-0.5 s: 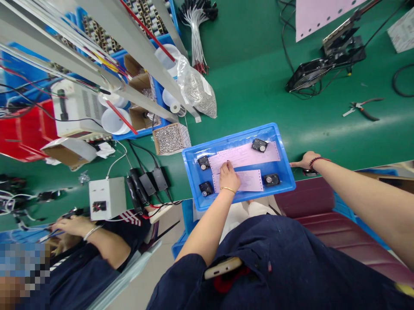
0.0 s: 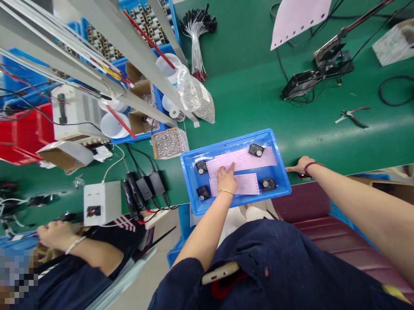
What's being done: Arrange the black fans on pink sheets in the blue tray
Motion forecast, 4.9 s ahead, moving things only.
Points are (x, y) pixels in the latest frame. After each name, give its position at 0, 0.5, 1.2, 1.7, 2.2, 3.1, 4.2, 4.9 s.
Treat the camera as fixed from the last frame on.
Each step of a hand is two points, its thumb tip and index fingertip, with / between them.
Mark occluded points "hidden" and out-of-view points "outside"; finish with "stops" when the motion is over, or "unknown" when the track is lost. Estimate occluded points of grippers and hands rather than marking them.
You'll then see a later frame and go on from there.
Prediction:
black fan module with exposed circuit board: (304, 175) (302, 175) (301, 175) (302, 175) (301, 175) (302, 174) (224, 165) (264, 131)
pink paper slip: (229, 162) (229, 162) (229, 162) (229, 162) (229, 162) (229, 162) (215, 168) (228, 121)
left hand: (232, 178)/(232, 164) (233, 173)/(233, 163) (226, 166)/(226, 158) (218, 169)/(219, 161) (249, 156)/(253, 143) (224, 188)/(226, 175) (212, 174)/(212, 175) (205, 127)/(208, 128)
right hand: (283, 169)/(300, 167) (282, 170)/(301, 163) (280, 167)/(297, 162) (282, 169)/(300, 163) (280, 169)/(299, 162) (285, 167)/(297, 165) (220, 171)/(220, 164) (257, 130)/(261, 120)

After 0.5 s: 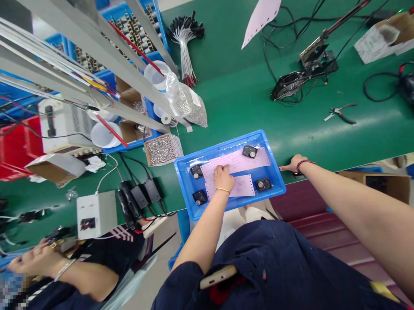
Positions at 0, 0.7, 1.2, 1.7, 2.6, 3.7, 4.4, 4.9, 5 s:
black fan module with exposed circuit board: (297, 174) (296, 174) (297, 174) (296, 173) (296, 173) (219, 169) (254, 134) (208, 136) (208, 134)
pink paper slip: (224, 164) (224, 164) (224, 164) (224, 164) (224, 164) (210, 172) (220, 125) (224, 131) (222, 133)
left hand: (228, 176)/(227, 166) (221, 169)/(221, 161) (213, 173)/(213, 164) (243, 158)/(246, 145) (219, 192)/(220, 179) (207, 178)/(207, 179) (198, 132)/(200, 132) (197, 141)/(198, 140) (194, 141)/(194, 138)
right hand: (277, 169)/(295, 162) (275, 167)/(291, 161) (277, 169)/(294, 162) (275, 169)/(293, 161) (279, 167)/(291, 164) (215, 175)/(214, 168) (247, 133)/(251, 123) (205, 133)/(202, 130) (208, 131)/(205, 125)

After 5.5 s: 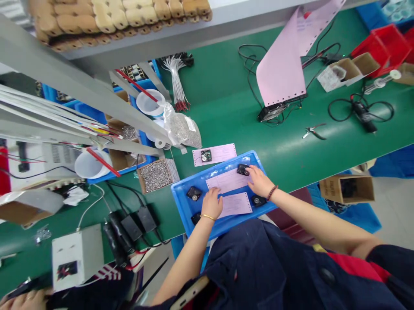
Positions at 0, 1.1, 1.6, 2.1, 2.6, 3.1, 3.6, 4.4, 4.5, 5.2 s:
black fan module: (243, 170) (252, 192) (251, 191) (251, 191) (255, 193) (262, 197) (266, 197) (269, 193) stops
pink paper slip: (233, 179) (233, 179) (233, 179) (239, 178) (240, 182) (238, 188) stops
left hand: (218, 198)/(220, 190) (227, 201)/(224, 189) (223, 195)/(220, 186) (221, 185)/(217, 183) (222, 192)/(223, 191) (220, 199)/(222, 198) stops
right hand: (249, 180)/(244, 169) (251, 200)/(250, 188) (250, 198)/(250, 187) (251, 199)/(250, 187) (254, 201)/(253, 186) (260, 205)/(258, 189) (263, 206)/(262, 192) (267, 200)/(267, 191) (267, 200)/(268, 190) (268, 196)/(268, 189)

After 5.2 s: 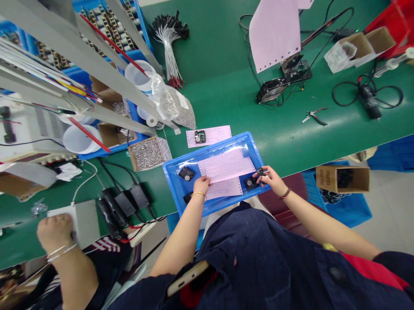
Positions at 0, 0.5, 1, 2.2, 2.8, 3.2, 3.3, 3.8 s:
pink paper slip: (230, 168) (230, 167) (230, 168) (223, 161) stops
left hand: (210, 179)/(212, 178) (210, 179)/(212, 178) (210, 180)/(211, 179) (203, 170)/(201, 167) (220, 178)/(223, 176) (222, 180)/(224, 177) stops

